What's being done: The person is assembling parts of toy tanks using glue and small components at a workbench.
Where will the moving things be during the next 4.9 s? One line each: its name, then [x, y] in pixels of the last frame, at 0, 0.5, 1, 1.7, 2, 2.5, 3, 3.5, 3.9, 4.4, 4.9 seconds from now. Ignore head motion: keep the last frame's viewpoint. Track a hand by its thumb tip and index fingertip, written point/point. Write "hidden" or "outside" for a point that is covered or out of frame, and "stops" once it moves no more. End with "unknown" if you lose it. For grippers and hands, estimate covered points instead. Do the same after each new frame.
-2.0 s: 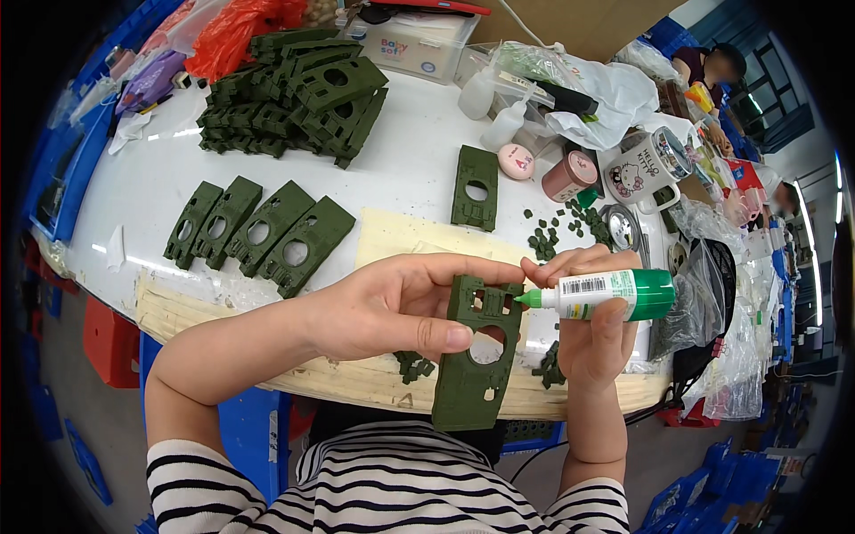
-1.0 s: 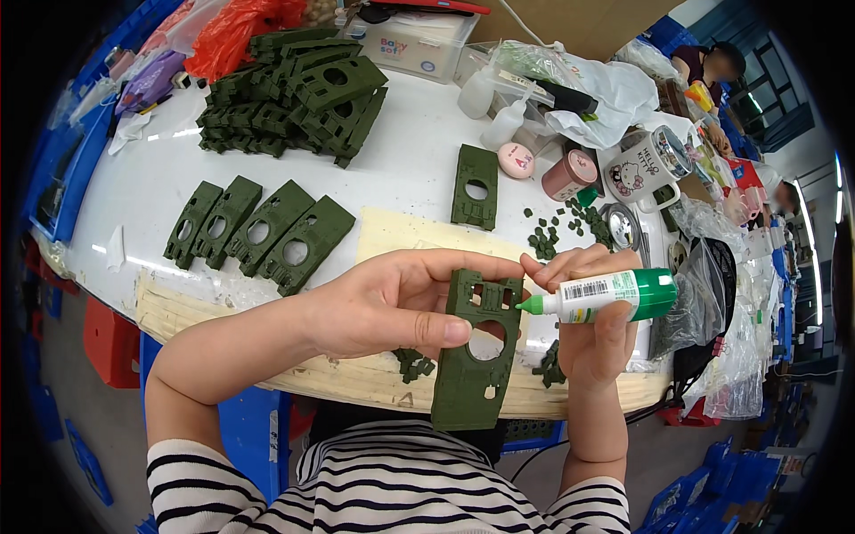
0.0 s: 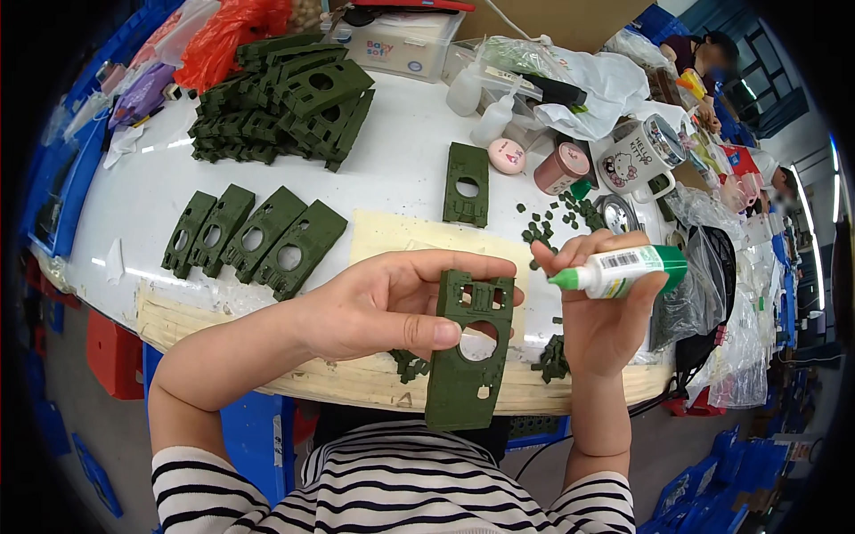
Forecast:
green toy tank hull: [470, 350] [429, 279] [393, 161] [453, 203] [459, 218] [444, 252] [458, 268] [460, 274] [463, 276] stops
white and green glue bottle: [620, 272] [588, 334] [504, 330] stops
small round green hatch: hidden hidden hidden hidden [560, 199] [534, 239] [531, 256] [534, 252] [528, 247] [520, 249] [515, 249]
left hand: [467, 337]/[503, 267] [396, 247]/[443, 171] [340, 121]/[393, 103] [442, 222]/[426, 144] [457, 260]/[460, 171] [451, 303]/[445, 214] [463, 319]/[466, 229] [466, 326]/[465, 236] [466, 325]/[470, 239] stops
right hand: [669, 281]/[605, 246] [566, 330]/[590, 289] [556, 318]/[544, 285] [619, 244]/[623, 244] [576, 201]/[572, 193] [547, 246]/[540, 225] [538, 267]/[537, 244] [535, 263]/[537, 251] [530, 263]/[527, 250] [524, 263]/[521, 252] [522, 261]/[522, 254]

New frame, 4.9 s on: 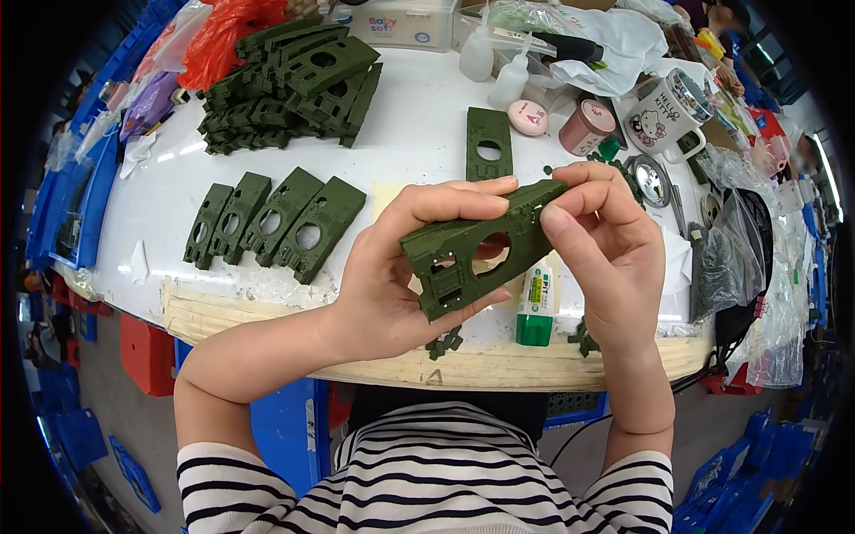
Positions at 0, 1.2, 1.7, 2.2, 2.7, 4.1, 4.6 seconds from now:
green toy tank hull: [484, 247] [480, 219] [483, 218] [483, 226] [479, 237] stops
small round green hatch: [541, 210] [536, 201] [538, 202] [534, 210] [526, 221] stops
left hand: [492, 301]/[490, 204] [484, 285]/[482, 169] [480, 280]/[485, 170] [489, 291]/[495, 184] [490, 293]/[504, 194] [475, 294]/[489, 181] [478, 297]/[497, 192]
right hand: [549, 221]/[549, 214] [572, 217]/[582, 209] [548, 221]/[565, 207] [551, 222]/[564, 209] [549, 227]/[568, 205] [560, 233]/[572, 197] [549, 240]/[569, 202]

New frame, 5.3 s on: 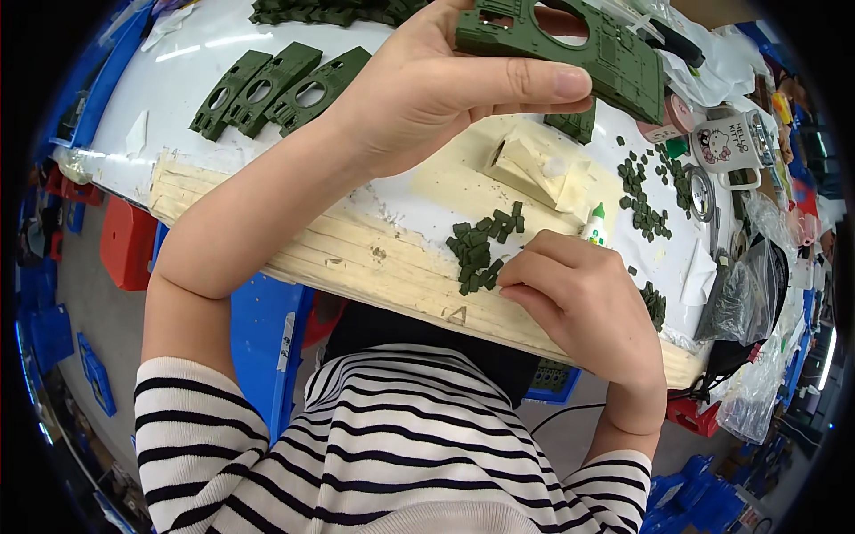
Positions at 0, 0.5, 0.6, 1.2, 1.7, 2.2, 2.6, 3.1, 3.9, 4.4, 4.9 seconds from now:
green toy tank hull: [568, 47] [569, 46] [566, 48] [597, 161] [595, 244] [594, 248] [591, 232] [595, 217] [586, 221] [585, 219] [593, 234]
small rectangular green cover: hidden hidden [487, 286] [578, 239] [667, 189] [658, 197] [651, 189] [650, 194] [604, 194] [596, 191] [605, 200]
left hand: [565, 81]/outside [560, 78]/[557, 15] [565, 78]/[558, 18] [599, 128]/[615, 113] [595, 246]/[612, 196] [591, 258]/[614, 202] [586, 250]/[611, 187] [594, 239]/[617, 170] [578, 255]/[607, 189] [577, 256]/[607, 195] [579, 265]/[612, 205]
right hand: [520, 291]/[520, 282] [507, 290]/[509, 275] [506, 289]/[509, 275] [720, 239]/[722, 212] [674, 197]/[666, 164] [673, 206]/[673, 185] [660, 198]/[666, 183] [649, 200]/[657, 188] [609, 208]/[620, 197] [605, 205]/[618, 196] [622, 211]/[647, 213]

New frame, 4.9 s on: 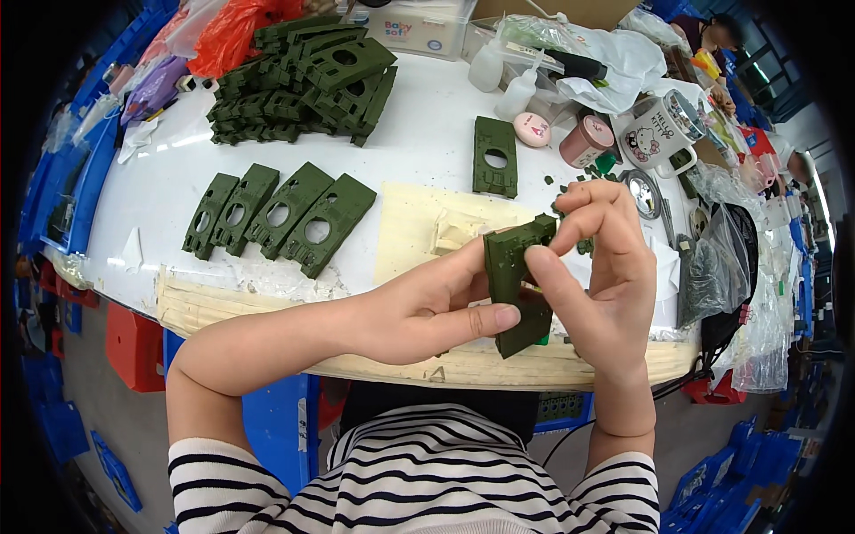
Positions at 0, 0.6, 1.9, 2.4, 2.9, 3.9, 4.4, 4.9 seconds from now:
green toy tank hull: [520, 283] [507, 318] [480, 200] [455, 163] [456, 168] [466, 185] stops
small rectangular green cover: [521, 254] [538, 266] [535, 237] [508, 197] [514, 201] hidden hidden hidden
small rectangular green cover: hidden hidden [607, 265] [564, 208] [540, 232] [512, 249] stops
left hand: [512, 313]/[538, 250] [501, 294]/[537, 302] [485, 217]/[498, 159] [459, 185]/[465, 130] [465, 195]/[470, 135] [480, 217]/[481, 147] stops
right hand: [539, 257]/[561, 251] [558, 367]/[553, 222] [610, 275]/[610, 265] [563, 223]/[562, 199] [549, 237]/[541, 218] [524, 260]/[531, 252] stops

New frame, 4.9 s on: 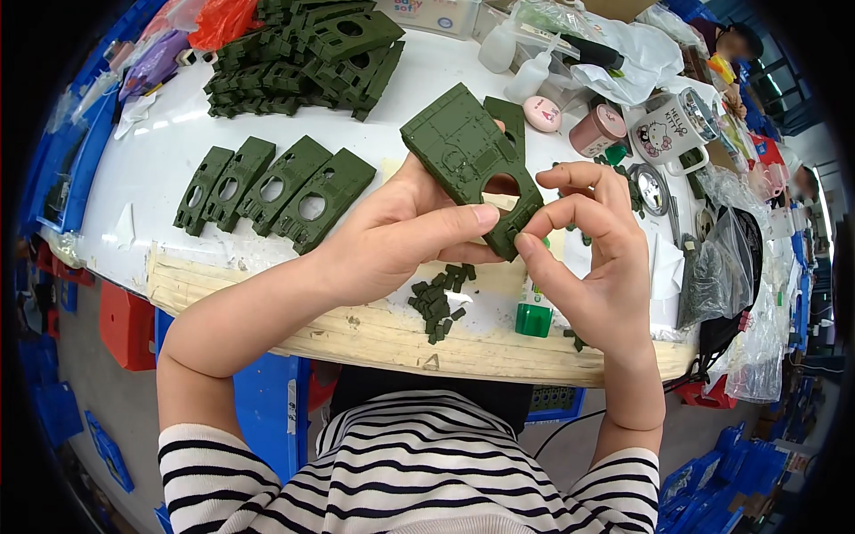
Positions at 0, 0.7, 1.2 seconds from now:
left hand: [486, 205]/[491, 130] [485, 212]/[496, 133] [478, 188]/[486, 118]
right hand: [527, 248]/[536, 237] [528, 250]/[541, 242] [542, 260]/[537, 232]

